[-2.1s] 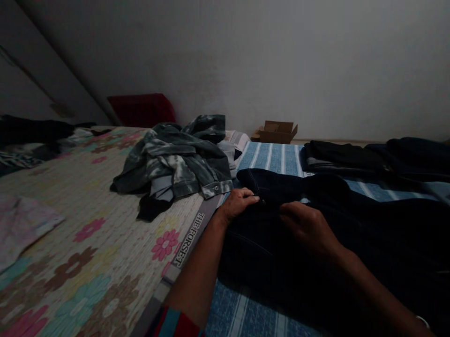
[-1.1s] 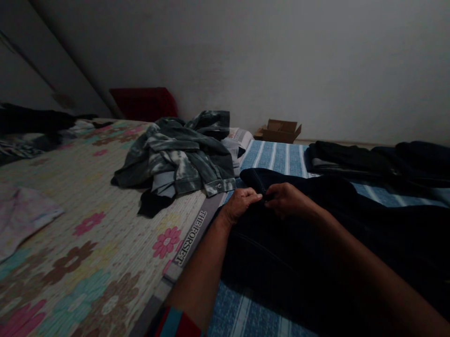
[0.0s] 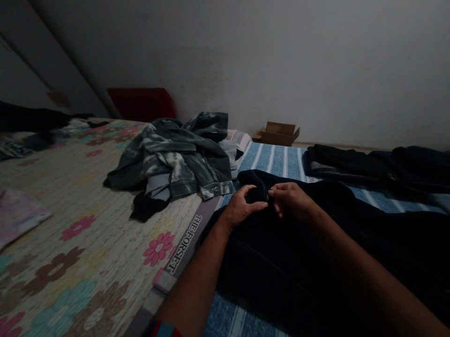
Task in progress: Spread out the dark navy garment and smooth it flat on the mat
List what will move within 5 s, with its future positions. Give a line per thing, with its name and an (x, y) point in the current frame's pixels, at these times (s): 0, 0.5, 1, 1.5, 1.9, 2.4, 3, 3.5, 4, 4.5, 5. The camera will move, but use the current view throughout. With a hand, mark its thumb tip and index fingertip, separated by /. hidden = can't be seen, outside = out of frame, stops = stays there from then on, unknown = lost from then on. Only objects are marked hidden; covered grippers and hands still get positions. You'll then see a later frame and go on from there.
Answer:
dark navy trousers: (320, 257) (312, 253) (308, 253) (307, 253) (306, 249) (302, 244) stops
left hand: (267, 205)/(259, 190) (260, 204)/(261, 203) (257, 199)/(255, 206) (257, 199)/(256, 205) (257, 199)/(257, 206) (268, 205)/(268, 197) (264, 200)/(265, 202) stops
right hand: (267, 193)/(272, 199) (268, 194)/(271, 203) (266, 203)/(269, 206) (266, 202)/(270, 205) (265, 203)/(269, 207) (275, 192)/(280, 203) (274, 192)/(281, 202) (273, 202)/(277, 205) (276, 203)/(277, 205) stops

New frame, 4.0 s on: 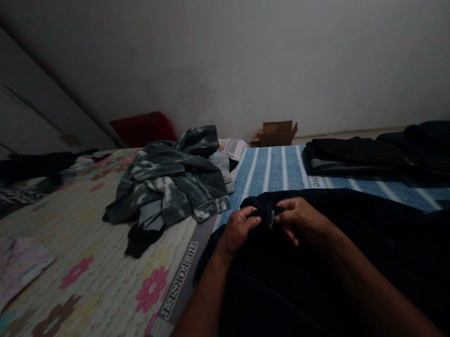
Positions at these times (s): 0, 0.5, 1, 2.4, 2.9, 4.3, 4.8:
dark navy trousers: (309, 266) (310, 266) (310, 266) (319, 263) (335, 283) (352, 276) (352, 272)
left hand: (261, 218)/(265, 220) (261, 218)/(265, 219) (261, 219)/(265, 220) (235, 203)/(236, 205) (208, 259)/(210, 255) (193, 274)/(184, 263) (211, 286)/(208, 272)
right hand: (275, 220)/(277, 223) (275, 220)/(277, 222) (275, 219)/(277, 222) (282, 204)/(277, 199) (228, 335)/(216, 296) unknown

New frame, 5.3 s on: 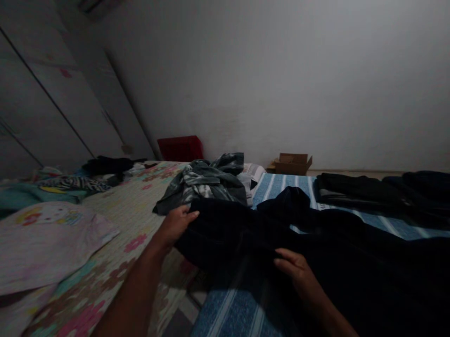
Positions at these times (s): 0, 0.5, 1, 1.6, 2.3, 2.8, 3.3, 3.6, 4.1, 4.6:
dark navy trousers: (330, 265) (321, 269) (321, 268) (318, 265) (319, 265) (322, 266) (332, 278) (334, 283) stops
right hand: (274, 260)/(266, 259) (249, 320)/(244, 302) (250, 317)/(244, 304) (252, 314)/(245, 306) (249, 313)/(245, 303) (248, 312)/(245, 302) (248, 305)/(247, 300) (249, 303)/(249, 303) (292, 227)/(289, 231) (284, 231)/(289, 230)

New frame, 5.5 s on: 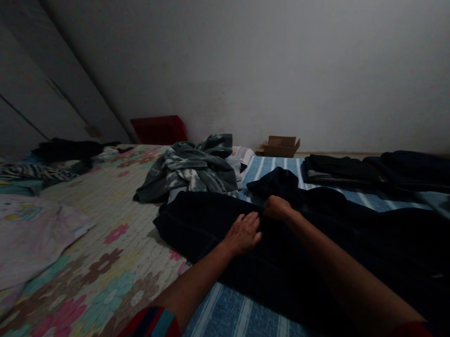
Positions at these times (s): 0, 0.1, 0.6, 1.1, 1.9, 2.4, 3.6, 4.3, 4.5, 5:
dark navy trousers: (315, 255) (314, 254) (311, 252) (310, 250) stops
left hand: (261, 235)/(262, 220) (261, 235)/(262, 220) (261, 235)/(261, 222) (261, 234)/(261, 223) (251, 209)/(250, 204) (252, 209)/(246, 203) (296, 233)/(301, 226) (303, 232)/(304, 232) (308, 229)/(307, 230) (309, 232)/(312, 222)
right hand: (262, 211)/(267, 211) (262, 212)/(266, 210) (272, 209)/(267, 207) (266, 211)/(269, 206) (274, 210)/(280, 210) (295, 216)/(301, 213) (309, 220)/(310, 214) (311, 219)/(312, 216) (310, 217)/(310, 211) (306, 211)/(308, 208)

